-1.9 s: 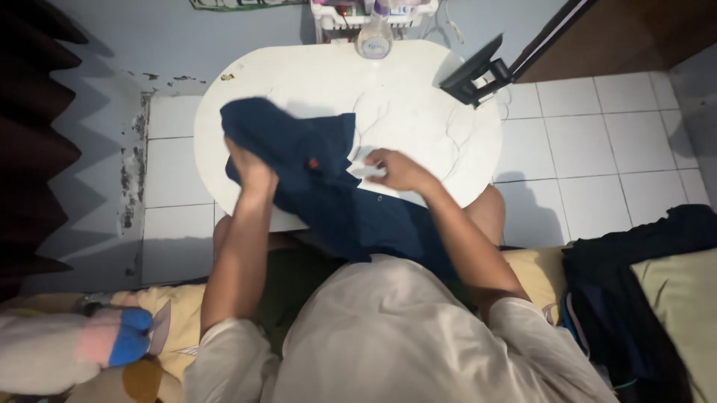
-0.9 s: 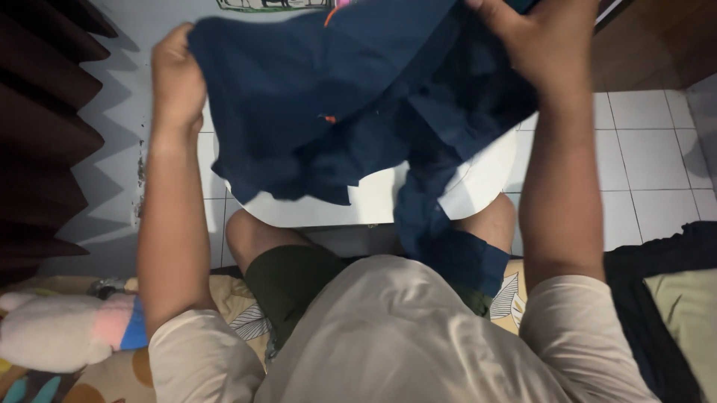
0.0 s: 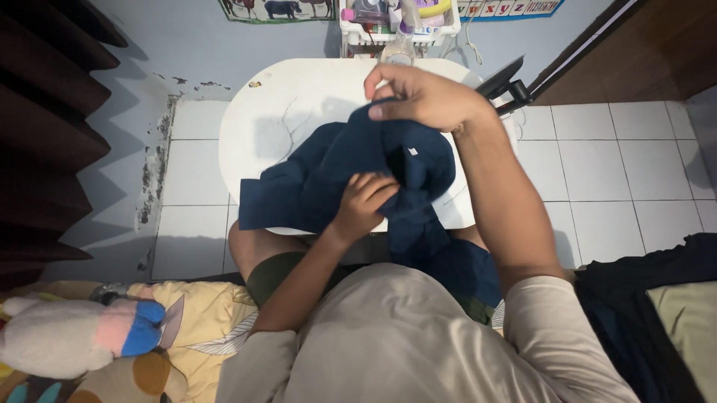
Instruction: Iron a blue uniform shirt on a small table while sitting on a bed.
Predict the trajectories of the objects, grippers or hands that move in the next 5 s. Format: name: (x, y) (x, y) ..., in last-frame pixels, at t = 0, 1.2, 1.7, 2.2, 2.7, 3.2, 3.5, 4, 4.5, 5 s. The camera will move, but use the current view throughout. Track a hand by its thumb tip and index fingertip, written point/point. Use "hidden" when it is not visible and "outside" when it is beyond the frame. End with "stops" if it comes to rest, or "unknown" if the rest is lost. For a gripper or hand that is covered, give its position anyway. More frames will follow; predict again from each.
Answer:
navy blue uniform shirt: (347, 185) (335, 193) stops
left hand: (383, 204)/(397, 188) (385, 185)/(379, 183) (382, 177)/(373, 183) (385, 152)/(378, 143) (389, 169)/(390, 161) (387, 183)/(384, 175) (385, 171)/(383, 169) (390, 173)/(389, 168) (388, 172)/(388, 168) (384, 173)/(384, 170)
right hand: (373, 118)/(369, 102) (388, 189)/(402, 191) (382, 191)/(391, 187) (400, 157)/(402, 160) (394, 169)/(400, 167) (394, 176)/(397, 181) (391, 178)/(401, 185) (394, 179)/(400, 182) (394, 178)/(392, 181) (394, 180)/(391, 180)

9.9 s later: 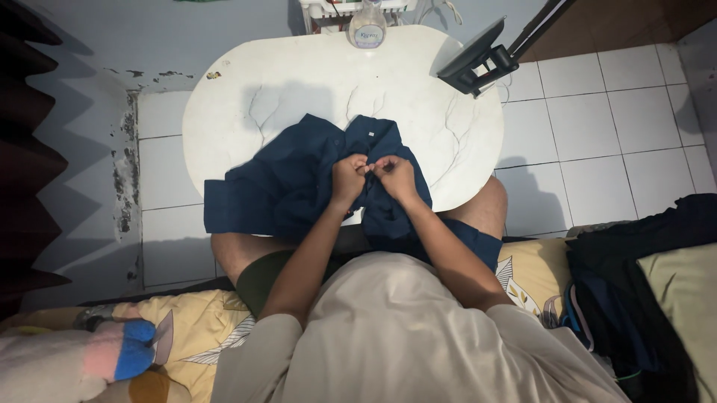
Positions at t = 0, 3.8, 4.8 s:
navy blue uniform shirt: (318, 184) (322, 160) (328, 164)
left hand: (369, 166)/(366, 159) (259, 259)/(266, 260) (276, 131)/(279, 110)

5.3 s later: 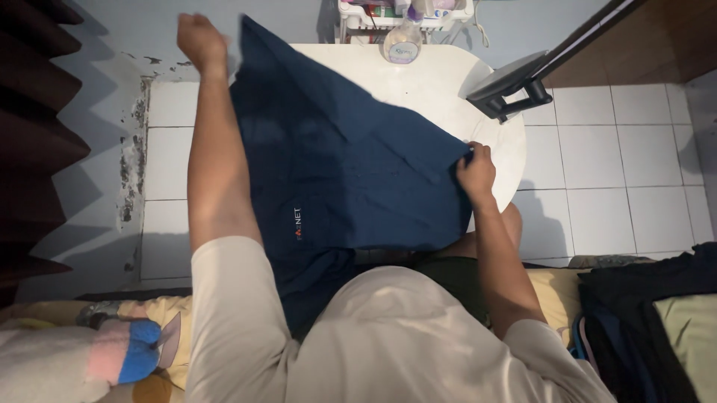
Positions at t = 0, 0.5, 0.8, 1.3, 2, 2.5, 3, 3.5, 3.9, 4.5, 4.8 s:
navy blue uniform shirt: (342, 168) (347, 175) (350, 172) (350, 169) (344, 168) (341, 169) (340, 164) (328, 160) stops
clear spray bottle: (403, 39) (403, 39) (403, 39) (403, 39) (403, 39) (403, 39) (403, 39) (396, 37) (411, 16) (330, 196) (353, 224)
left hand: (213, 21)/(218, 26) (337, 125)/(344, 96) (341, 76)/(342, 78) (310, 56)/(307, 49) (312, 115)/(308, 96) (279, 112)/(267, 82) (330, 162)/(321, 135) (283, 116)/(269, 93) (283, 146)/(270, 123) (223, 163)/(211, 154) (223, 163)/(212, 153)
right hand: (461, 160)/(471, 142) (444, 164)/(446, 158) (476, 134)/(473, 131) (424, 141)/(447, 114) (409, 144)/(418, 119) (415, 141)/(433, 119) (385, 115)/(396, 91) (399, 26)/outside outside (307, 172)/(304, 164) (327, 209)/(323, 202)

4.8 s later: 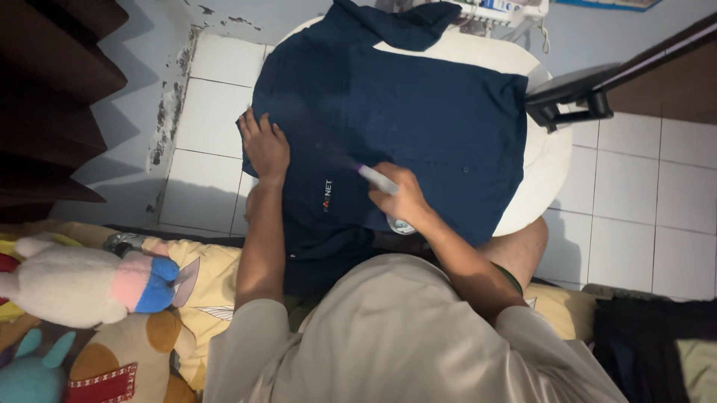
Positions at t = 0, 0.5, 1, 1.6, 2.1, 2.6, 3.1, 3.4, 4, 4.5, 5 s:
clear spray bottle: (398, 208) (468, 217) (506, 259) (519, 257) (505, 60) (494, 40) (488, 38) stops
black clothes iron: (570, 100) (570, 100) (570, 100) (570, 100) (570, 100) (570, 100) (563, 105) (581, 102) (428, 127) (435, 129) (483, 124)
right hand: (375, 188)/(373, 181) (464, 184)/(469, 172) (493, 238)/(492, 219) (516, 230)/(529, 213) (514, 32)/(545, 12) (505, 11)/outside (571, 125)/(610, 114) (594, 101)/(608, 96) (413, 123)/(432, 106) (424, 131)/(438, 111) (470, 116)/(493, 103)

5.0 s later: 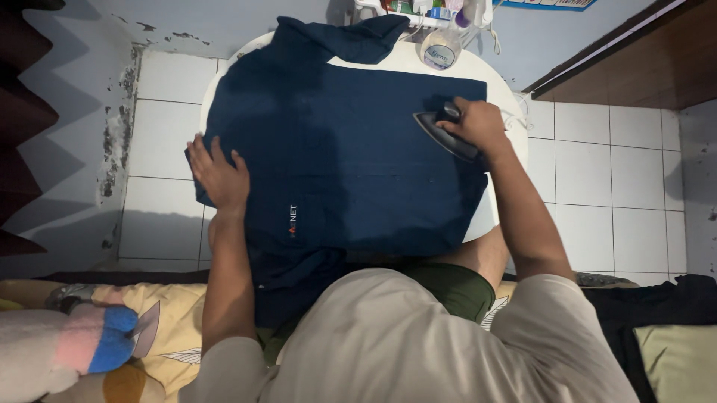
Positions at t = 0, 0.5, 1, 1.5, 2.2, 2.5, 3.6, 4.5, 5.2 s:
navy blue uniform shirt: (342, 162) (358, 166) stops
black clothes iron: (448, 132) (468, 141) (419, 143) (433, 142) (435, 133) (410, 148) (402, 138) (415, 161) (424, 146)
left hand: (234, 153)/(216, 139) (324, 163)/(313, 139) (325, 165)/(311, 140) stops
right hand: (435, 126)/(456, 112) (457, 137)/(480, 127) (408, 139)/(425, 121) (425, 140)/(441, 121) (425, 135)/(438, 118) (398, 147)/(411, 128) (390, 132)/(406, 116) (404, 157)/(420, 140) (413, 146)/(429, 129)

